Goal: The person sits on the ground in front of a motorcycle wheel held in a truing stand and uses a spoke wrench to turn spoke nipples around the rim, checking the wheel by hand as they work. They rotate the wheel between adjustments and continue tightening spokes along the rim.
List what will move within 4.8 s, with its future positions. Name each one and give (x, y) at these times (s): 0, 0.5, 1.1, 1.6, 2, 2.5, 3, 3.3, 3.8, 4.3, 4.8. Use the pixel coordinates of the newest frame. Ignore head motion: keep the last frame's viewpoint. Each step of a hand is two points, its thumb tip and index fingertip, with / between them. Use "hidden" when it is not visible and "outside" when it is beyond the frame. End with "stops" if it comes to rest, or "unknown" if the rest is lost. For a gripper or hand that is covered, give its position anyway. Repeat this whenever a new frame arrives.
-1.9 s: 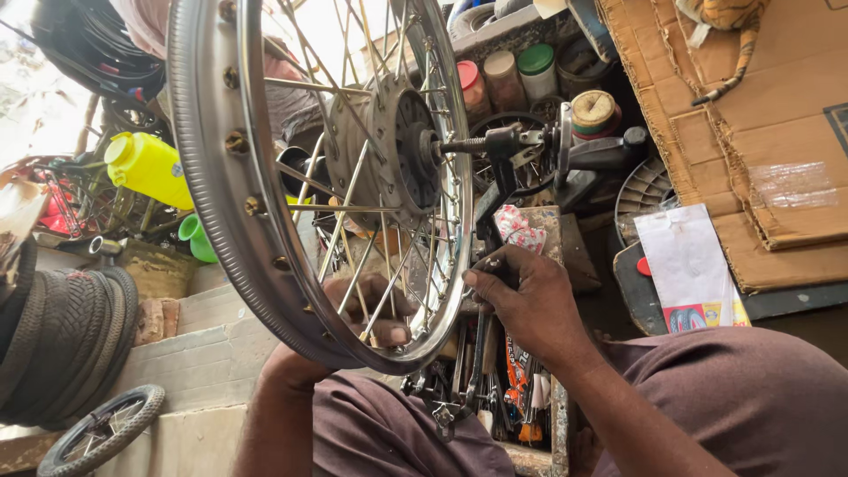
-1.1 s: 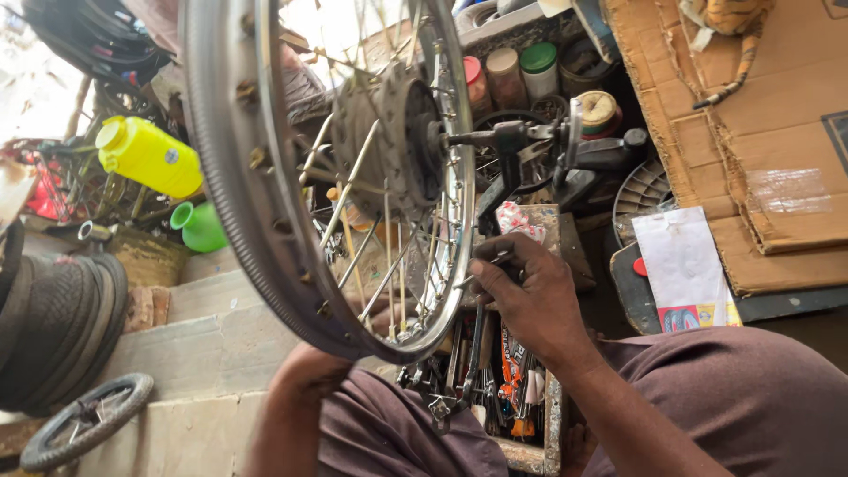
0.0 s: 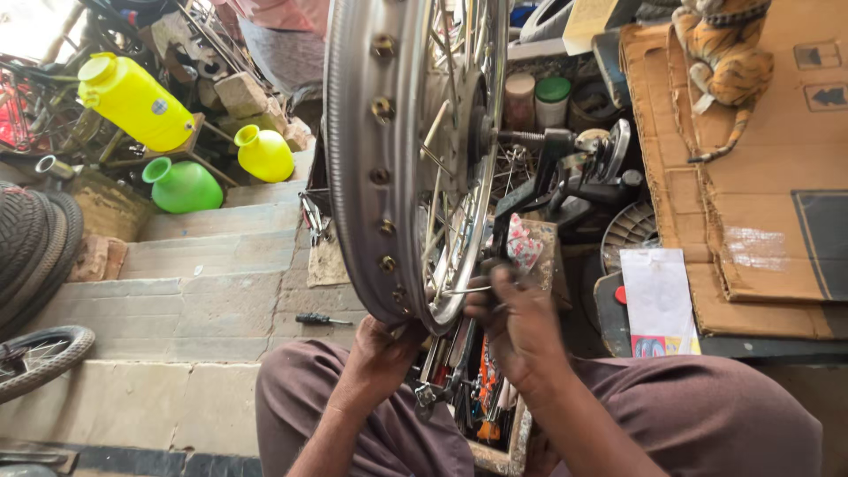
chrome spoked motorcycle wheel: (421, 139) (428, 140) (452, 109) (459, 109) (461, 105) (461, 104) (458, 107) (454, 107) (453, 111) (454, 106) (447, 105)
small metal spoke wrench: (470, 290) (456, 290) (488, 288) (500, 273) (510, 262) (503, 267) (496, 273) (503, 269) (494, 277) (480, 286) (463, 296)
left hand: (427, 319)/(438, 311) (434, 317)/(440, 310) (436, 307)/(442, 295) (440, 305)/(442, 292) (439, 310)/(442, 296) (438, 310)/(441, 294) (437, 308)/(441, 292) (437, 314)/(442, 297) stops
right hand: (499, 270)/(487, 266) (469, 289)/(466, 281) (491, 282)/(487, 276) (483, 290)/(483, 278) (525, 258)/(517, 256) (522, 254)/(513, 255) (495, 269)/(490, 267) (519, 262)/(510, 263) (513, 260)/(505, 260) (508, 258)/(502, 259) (480, 279)/(481, 273)

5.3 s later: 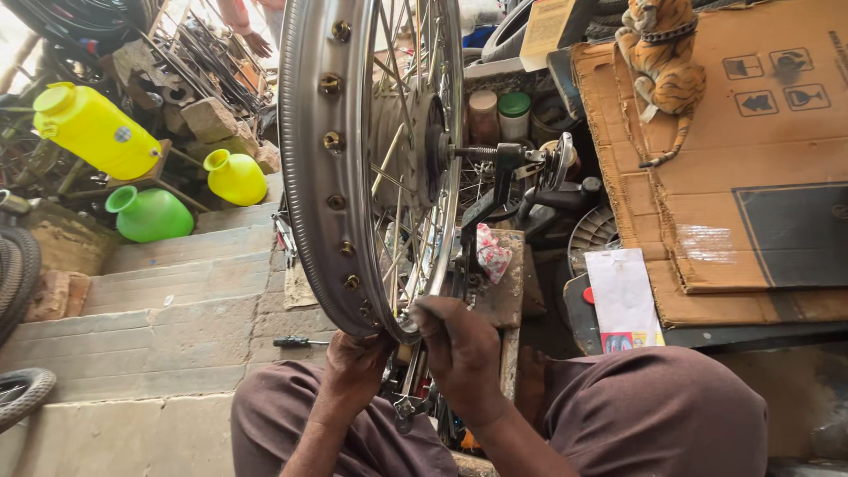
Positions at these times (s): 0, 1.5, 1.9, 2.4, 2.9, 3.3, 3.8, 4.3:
chrome spoked motorcycle wheel: (382, 148) (403, 140) (384, 147) (365, 145) (366, 147) (353, 143) (372, 145) (410, 134)
small metal spoke wrench: (413, 318) (436, 299) (440, 297) (455, 287) (452, 296) (392, 323) (433, 294) (468, 269)
left hand: (394, 337)/(401, 331) (403, 328)/(408, 319) (396, 336)/(405, 332) (358, 321)/(362, 310) (373, 320)/(377, 297) (356, 318)/(363, 298) (381, 340)/(382, 319) (395, 319)/(399, 295)
right hand: (433, 302)/(435, 297) (445, 295)/(450, 285) (455, 288)/(454, 283) (479, 275)/(474, 272) (471, 282)/(465, 276) (416, 315)/(415, 302) (433, 306)/(435, 294) (490, 255)/(478, 249)

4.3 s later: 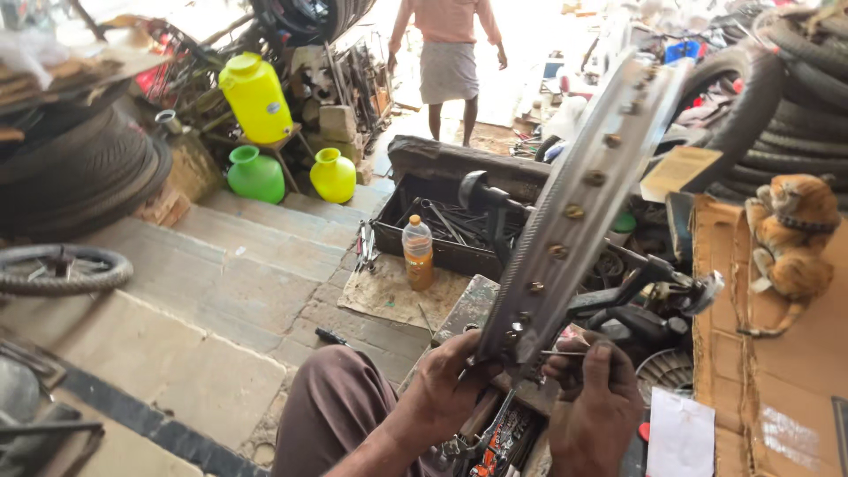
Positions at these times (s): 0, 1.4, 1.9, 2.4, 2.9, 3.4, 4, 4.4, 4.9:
right hand: (591, 351)/(579, 341) (593, 347)/(583, 335) (561, 342)/(559, 327) (568, 343)/(561, 331) (566, 349)/(560, 336) (566, 350)/(566, 341) (560, 341)/(551, 329) (572, 348)/(568, 344) (566, 353)/(569, 346)

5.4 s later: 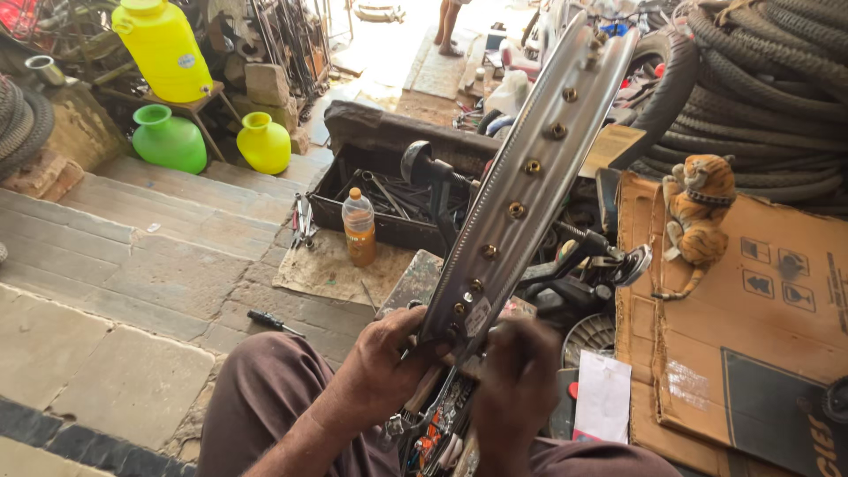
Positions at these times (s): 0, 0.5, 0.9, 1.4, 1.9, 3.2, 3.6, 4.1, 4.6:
chrome spoked motorcycle wheel: (526, 192) (518, 189) (508, 199) (502, 200) (484, 208) (474, 191) (500, 187) (505, 192) (507, 189)
small metal spoke wrench: (494, 330) (487, 337) (487, 334) (495, 329) (482, 330) (451, 346) (482, 331) (496, 327) (494, 326)
left hand: (445, 348)/(451, 327) (441, 351)/(449, 332) (440, 349)/(446, 333) (437, 350)/(440, 339) (421, 354)/(423, 332) (410, 360)/(419, 349) (431, 353)/(438, 341) (436, 349)/(446, 337) (436, 348)/(443, 334)
right hand: (504, 325)/(508, 318) (508, 334)/(510, 326) (508, 338)/(509, 329) (520, 333)/(519, 325) (508, 331)/(502, 323) (478, 335)/(477, 324) (510, 330)/(506, 319) (513, 326)/(513, 319) (512, 318)/(508, 304)

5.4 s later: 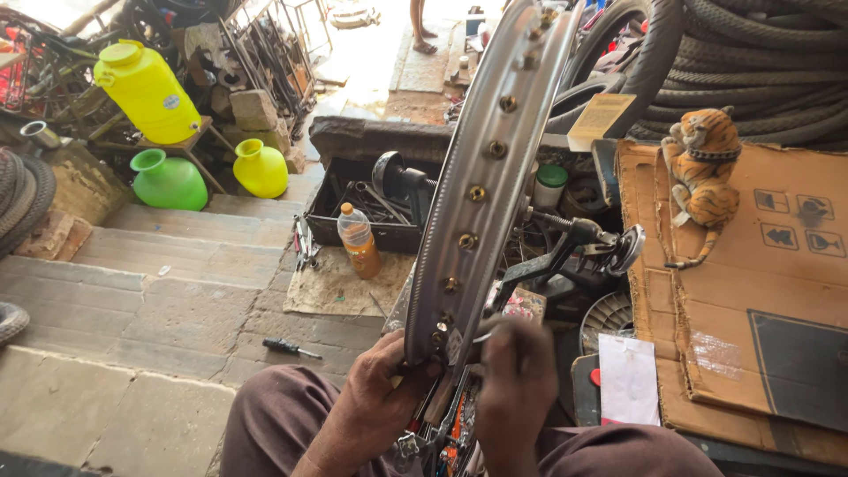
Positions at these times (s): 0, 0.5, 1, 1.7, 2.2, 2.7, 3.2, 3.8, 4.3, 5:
chrome spoked motorcycle wheel: (485, 188) (492, 182) (494, 186) (492, 184) (490, 183) (490, 182) (490, 181) (450, 196) (419, 186) (432, 194)
small metal spoke wrench: (484, 337) (484, 342) (485, 347) (481, 346) (487, 348) (491, 341) (495, 336) (458, 359) (452, 350) (442, 353)
left hand: (437, 365)/(444, 350) (437, 365)/(440, 348) (439, 364)/(443, 349) (440, 365)/(444, 347) (438, 366)/(442, 349) (437, 365)/(439, 349) (436, 363)/(442, 349) (412, 378)/(419, 379) (381, 384)/(381, 346) (389, 381)/(390, 357)
right hand: (496, 330)/(492, 323) (496, 336)/(498, 324) (500, 343)/(506, 325) (498, 339)/(496, 327) (509, 346)/(505, 338) (516, 338)/(504, 330) (519, 330)/(505, 325) (491, 360)/(484, 351) (490, 343)/(477, 337) (472, 335)/(467, 334)

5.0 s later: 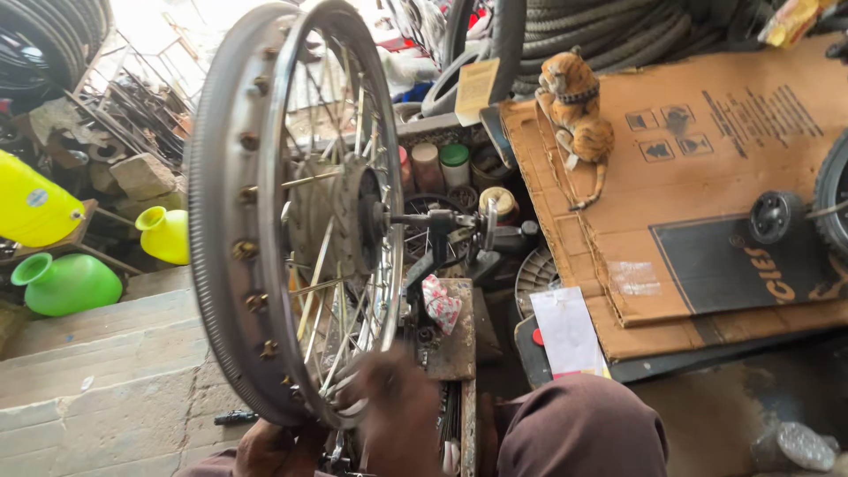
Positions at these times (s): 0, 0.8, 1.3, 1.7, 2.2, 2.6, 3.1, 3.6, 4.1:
chrome spoked motorcycle wheel: (311, 216) (323, 216) (321, 217) (328, 218) (326, 219) (313, 216) (285, 215) (273, 209) (280, 212)
small metal spoke wrench: (342, 384) (352, 378) (341, 396) (374, 360) (372, 358) (361, 365) (343, 380) stops
left hand: (326, 421)/(320, 396) (334, 416)/(335, 395) (333, 415)/(334, 393) (335, 413)/(337, 391) (333, 415)/(333, 394) (328, 426)/(334, 412) (314, 431)/(306, 393) (304, 436)/(296, 401) (306, 433)/(299, 396)
right hand: (369, 354)/(365, 354) (378, 355)/(370, 352) (391, 351)/(385, 349) (411, 333)/(403, 331) (406, 334)/(396, 331) (391, 331)/(383, 331) (375, 341)/(368, 344) (372, 338)/(363, 338) (371, 337)/(359, 343)

